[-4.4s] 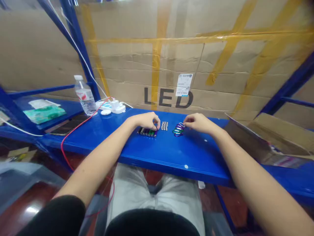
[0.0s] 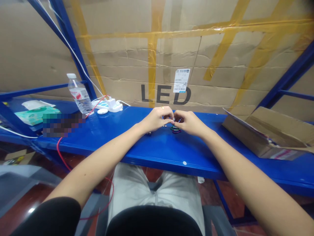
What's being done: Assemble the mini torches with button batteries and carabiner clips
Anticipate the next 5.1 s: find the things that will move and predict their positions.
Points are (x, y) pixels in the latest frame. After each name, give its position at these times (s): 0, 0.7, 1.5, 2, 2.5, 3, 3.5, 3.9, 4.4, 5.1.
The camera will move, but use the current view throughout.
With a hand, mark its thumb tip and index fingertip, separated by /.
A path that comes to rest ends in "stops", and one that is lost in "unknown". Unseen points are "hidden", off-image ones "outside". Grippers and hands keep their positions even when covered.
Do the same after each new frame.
silver button battery: hidden hidden hidden hidden hidden (163, 130) (163, 128) (174, 121) hidden hidden
left hand: (174, 120)/(172, 121) (162, 119)/(165, 121) (157, 124)/(166, 127) (156, 122)/(164, 126) (157, 125)/(166, 128) (160, 124)/(163, 127) (164, 128)/(164, 129) (173, 120)/(173, 121) (168, 116)/(170, 116) (160, 127)/(161, 128)

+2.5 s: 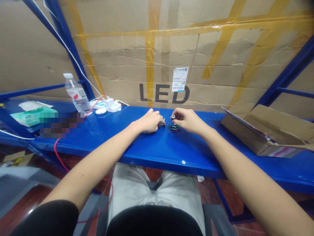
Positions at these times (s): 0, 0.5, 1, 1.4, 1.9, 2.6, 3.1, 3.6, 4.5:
purple mini torch: (173, 118) (173, 117) (173, 119) (174, 119) (173, 119) (172, 122) (172, 120) (167, 126) (167, 124)
silver button battery: hidden (162, 130) (162, 127) (173, 120) hidden hidden hidden hidden hidden
silver button battery: hidden (160, 129) (160, 129) (160, 129) (160, 129) (160, 127) (171, 121) hidden hidden
left hand: (156, 124)/(165, 127) (159, 124)/(162, 126) (163, 127)/(163, 128) (172, 119)/(172, 120) (167, 116)/(169, 115) (159, 126)/(160, 128) (169, 120)/(173, 122) (158, 115)/(162, 117) (165, 116)/(169, 116)
right hand: (174, 121)/(173, 119) (174, 121)/(173, 119) (175, 122)/(173, 121) (174, 122)/(173, 121) (175, 121)/(173, 120) (174, 124)/(172, 122) (173, 124)/(172, 122) (166, 128)/(168, 126) (167, 127)/(168, 126)

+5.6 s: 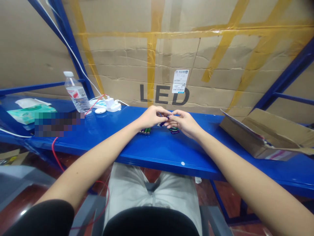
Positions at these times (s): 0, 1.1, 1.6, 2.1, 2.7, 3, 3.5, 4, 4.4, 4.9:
purple mini torch: (165, 119) (164, 115) (161, 111) (165, 113) (167, 115) (168, 119) (168, 121) (169, 121) (171, 120) (171, 122)
small torch end cap: (169, 117) (162, 142) (162, 142) (177, 114) (173, 115) (173, 119) (173, 121) stops
left hand: (168, 119)/(172, 114) (169, 116)/(168, 115) (165, 112)/(166, 113) (169, 116)/(168, 114) (170, 113)/(169, 120) (171, 120)/(172, 119) (171, 120)/(168, 126) (173, 123)/(172, 123) (172, 119)/(172, 125) (173, 123)/(174, 124)
right hand: (167, 116)/(171, 116) (173, 119)/(175, 119) (161, 145)/(159, 144) (172, 115)/(177, 111) (170, 117)/(173, 114) (173, 120)/(174, 124) (175, 121)/(174, 126) (174, 123)/(177, 127) stops

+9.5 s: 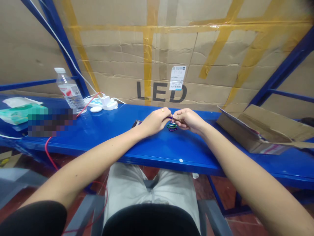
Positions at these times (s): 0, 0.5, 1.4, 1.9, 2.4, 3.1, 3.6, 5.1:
purple mini torch: (170, 117) (160, 109) (159, 112) (163, 112) (164, 112) (162, 113) (166, 116) (168, 115)
small torch end cap: (173, 117) (163, 106) (165, 107) (168, 111) (169, 113) (167, 113) hidden hidden
metal carabiner clip: hidden (170, 128) (173, 112) (171, 112) (171, 113) (170, 113) hidden hidden
left hand: (170, 118)/(170, 121) (159, 111)/(161, 105) (162, 110)/(164, 106) (166, 113)/(167, 112) (167, 115)/(169, 113) (166, 114)/(167, 114) (171, 109)/(163, 113) (155, 93)/(168, 101)
right hand: (171, 118)/(174, 121) (174, 132)/(172, 132) (173, 116)/(172, 111) (171, 116)/(168, 113) (174, 115)/(167, 113) (173, 115)/(166, 113) (166, 118)/(166, 120) (171, 115)/(167, 117)

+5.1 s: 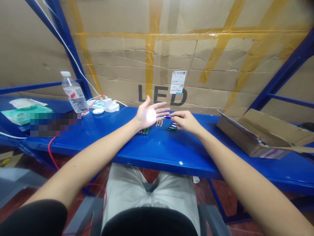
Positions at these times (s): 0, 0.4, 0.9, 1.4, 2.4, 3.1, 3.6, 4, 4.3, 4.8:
purple mini torch: (168, 117) (169, 117) (169, 117) (169, 117) (170, 115) (170, 115) (170, 115) (169, 114) (164, 112) (160, 116)
left hand: (156, 96)/(169, 104) (154, 95)/(169, 104) (151, 94)/(169, 103) (151, 95)/(168, 103) (151, 96)/(168, 103) (151, 95)/(168, 103) (152, 95)/(168, 103) (166, 110)/(167, 110) (162, 112)/(161, 110) (157, 116)/(158, 114)
right hand: (172, 118)/(167, 120) (173, 118)/(167, 120) (172, 118)/(167, 119) (173, 118)/(168, 119) (172, 116)/(170, 118) (171, 115)/(170, 119) (171, 115)/(170, 119) (169, 114)/(170, 114) (169, 115)/(170, 109) (167, 117)/(164, 116)

